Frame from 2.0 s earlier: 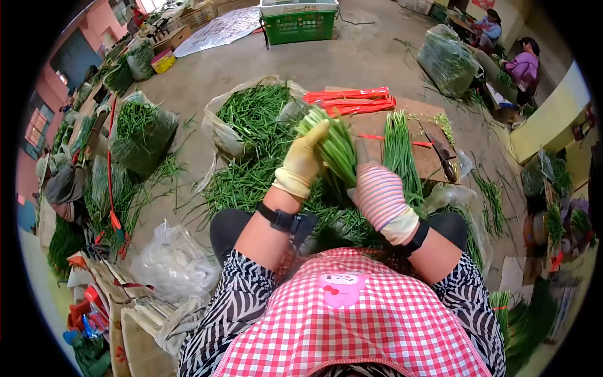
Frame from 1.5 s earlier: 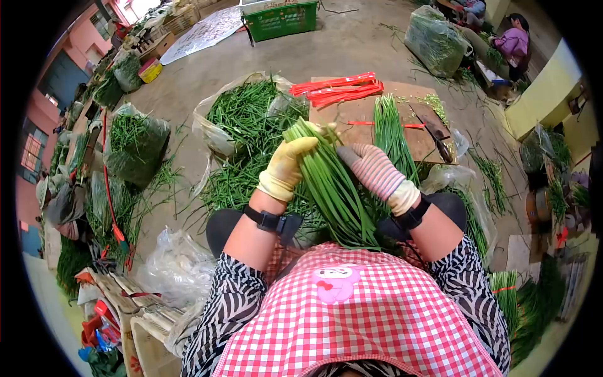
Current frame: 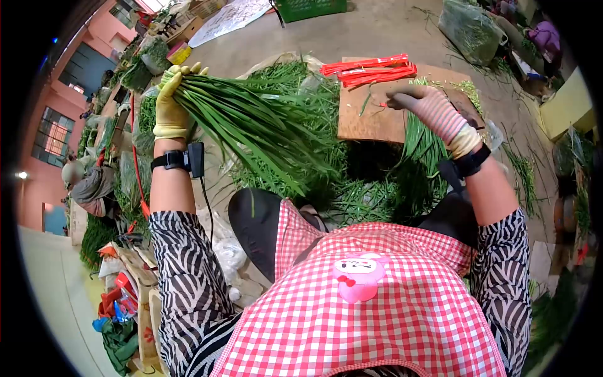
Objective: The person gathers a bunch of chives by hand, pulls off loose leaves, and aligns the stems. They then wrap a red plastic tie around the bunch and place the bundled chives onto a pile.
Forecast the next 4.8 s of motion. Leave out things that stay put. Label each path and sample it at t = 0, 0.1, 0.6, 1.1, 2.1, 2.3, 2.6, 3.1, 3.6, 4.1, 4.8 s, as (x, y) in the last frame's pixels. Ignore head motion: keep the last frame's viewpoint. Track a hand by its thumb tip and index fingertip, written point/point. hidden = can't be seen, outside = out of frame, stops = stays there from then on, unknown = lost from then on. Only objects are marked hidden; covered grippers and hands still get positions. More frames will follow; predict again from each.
bunch of green chives: (247, 120) (245, 115) (331, 120) (456, 128) (420, 148) (425, 141) stops
left hand: (180, 75)/(181, 68) (181, 68)/(184, 60) (343, 4)/(340, 2) (413, 34)/(394, 25) (404, 107)/(391, 94) (398, 94)/(384, 84) (352, 104)/(353, 96) (338, 128)/(346, 127) (345, 129)/(351, 125) (345, 122)/(350, 119) (350, 120)/(351, 116)
right hand: (395, 98)/(388, 94) (375, 97)/(367, 90) (318, 51)/(313, 38) (457, 67)/(445, 67) (427, 102)/(442, 116) (432, 103)/(442, 115) (515, 160)/(512, 163) (455, 249)/(455, 252) (475, 270)/(478, 273) (498, 262)/(512, 261) (493, 266)/(504, 264)

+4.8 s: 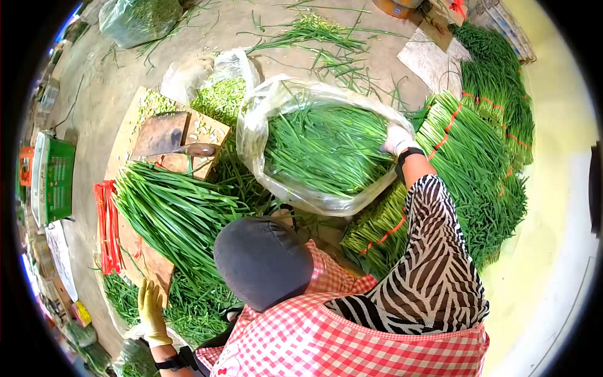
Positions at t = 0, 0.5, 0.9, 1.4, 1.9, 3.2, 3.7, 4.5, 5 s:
bunch of green chives: (341, 146) (340, 146) (339, 147) (346, 145) (325, 128) (303, 118) (142, 72) (127, 300) (240, 298)
left hand: (146, 292)/(144, 279) (139, 290)/(140, 275) (124, 223)/(128, 202) (331, 148)/(356, 99) (334, 119)/(340, 96) (324, 94)/(320, 81) unknown
right hand: (382, 148)/(390, 128) (379, 149)/(382, 139) (374, 149)/(382, 142) (358, 140)/(351, 131) (371, 103)/(361, 93) (325, 112)/(331, 88) (338, 122)/(346, 106) (109, 364)/(101, 341) (203, 330)/(208, 312)

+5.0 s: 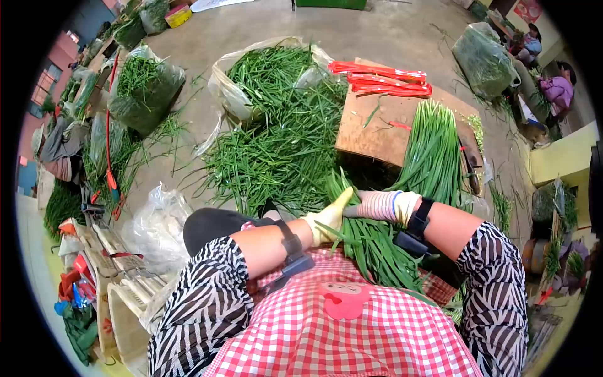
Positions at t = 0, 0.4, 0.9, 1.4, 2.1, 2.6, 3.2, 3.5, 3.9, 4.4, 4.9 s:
bunch of green chives: (367, 240) (357, 234) (307, 187) (340, 153) (314, 149) (317, 151) (313, 148) (322, 150) stops
left hand: (350, 187)/(371, 211) (344, 201)/(348, 224) (305, 157)/(321, 158) (322, 181)/(345, 176) (309, 191)/(317, 183) (311, 171)/(326, 184) (304, 163)/(319, 175) (311, 186)/(317, 181) (317, 196)/(327, 184) (316, 192)/(322, 183) (323, 193)/(331, 178)
right hand: (344, 214)/(354, 213) (338, 204)/(346, 212) (315, 190)/(311, 170) (344, 149)/(337, 138) (411, 78)/(409, 73) (364, 134)/(364, 107) (417, 175)/(408, 146) (409, 99)/(413, 90) (396, 117)/(394, 105) (406, 152)/(402, 141) (411, 129)/(399, 119)

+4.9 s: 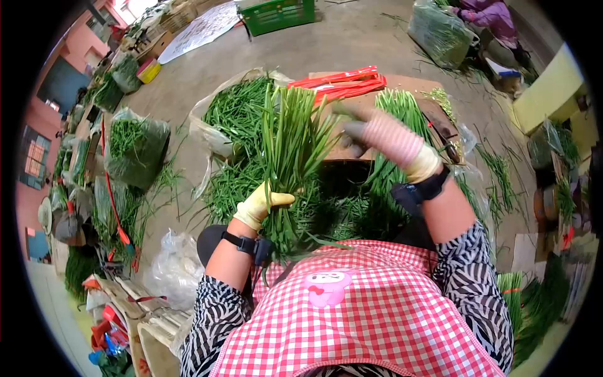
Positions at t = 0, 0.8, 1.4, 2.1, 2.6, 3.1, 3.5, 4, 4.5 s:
bunch of green chives: (288, 165) (299, 168) (295, 171) (295, 172) (298, 171) (300, 166) (301, 170) (300, 169) (301, 177)
left hand: (294, 199)/(300, 186) (300, 201)/(304, 192) (292, 203)/(297, 195) (292, 207)/(296, 200) (294, 205)/(298, 193) (301, 201)/(306, 181) (298, 202)/(303, 187) (299, 198)/(304, 188) (301, 208)/(307, 202)
right hand: (339, 125)/(334, 119) (335, 141)/(336, 148) (401, 98)/(392, 103) (372, 101)/(368, 102) (382, 102)/(379, 98) (325, 130)/(326, 133) (363, 98)/(355, 108) (337, 132)/(337, 118) (331, 115)/(330, 111)

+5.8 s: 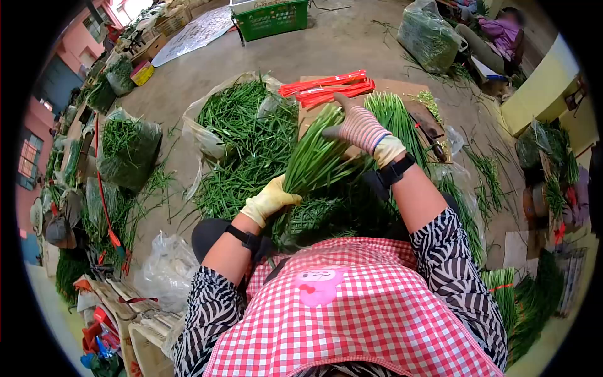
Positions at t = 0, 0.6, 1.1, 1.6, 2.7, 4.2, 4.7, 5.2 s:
bunch of green chives: (309, 168) (309, 169) (297, 164) (270, 145) (291, 159) (288, 159) (278, 161) (279, 162)
left hand: (302, 201)/(308, 179) (300, 201)/(306, 183) (285, 194)/(291, 179) (272, 176)/(275, 167) (300, 197)/(308, 182) (300, 195)/(304, 180) (289, 192)/(293, 183) (287, 196)/(293, 186)
right hand: (324, 130)/(335, 106) (333, 116)/(335, 113) (369, 94)/(367, 88) (331, 150)/(330, 147) (320, 162)/(318, 149) (321, 132)/(327, 117) (362, 94)/(358, 92) (354, 100)/(350, 102)

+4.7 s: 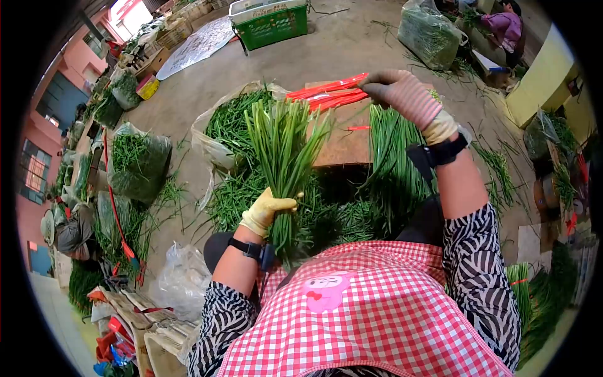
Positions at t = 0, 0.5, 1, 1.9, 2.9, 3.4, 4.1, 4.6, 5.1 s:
bunch of green chives: (285, 172) (285, 173) (295, 171) (290, 168) (295, 174) (299, 167) (303, 170) stops
left hand: (296, 202)/(300, 192) (295, 206)/(301, 196) (306, 206)/(311, 193) (299, 201)/(305, 189) (301, 207)/(307, 193) (303, 205)/(309, 191) (308, 201)/(311, 181) (308, 206)/(313, 189) (309, 199)/(312, 178)
right hand: (363, 100)/(360, 97) (356, 105)/(353, 108) (315, 149)/(322, 115) (317, 128)/(319, 124) (333, 114)/(330, 106) (346, 109)/(348, 103) (324, 138)/(330, 111) (334, 110)/(334, 109) (327, 140)/(336, 129)

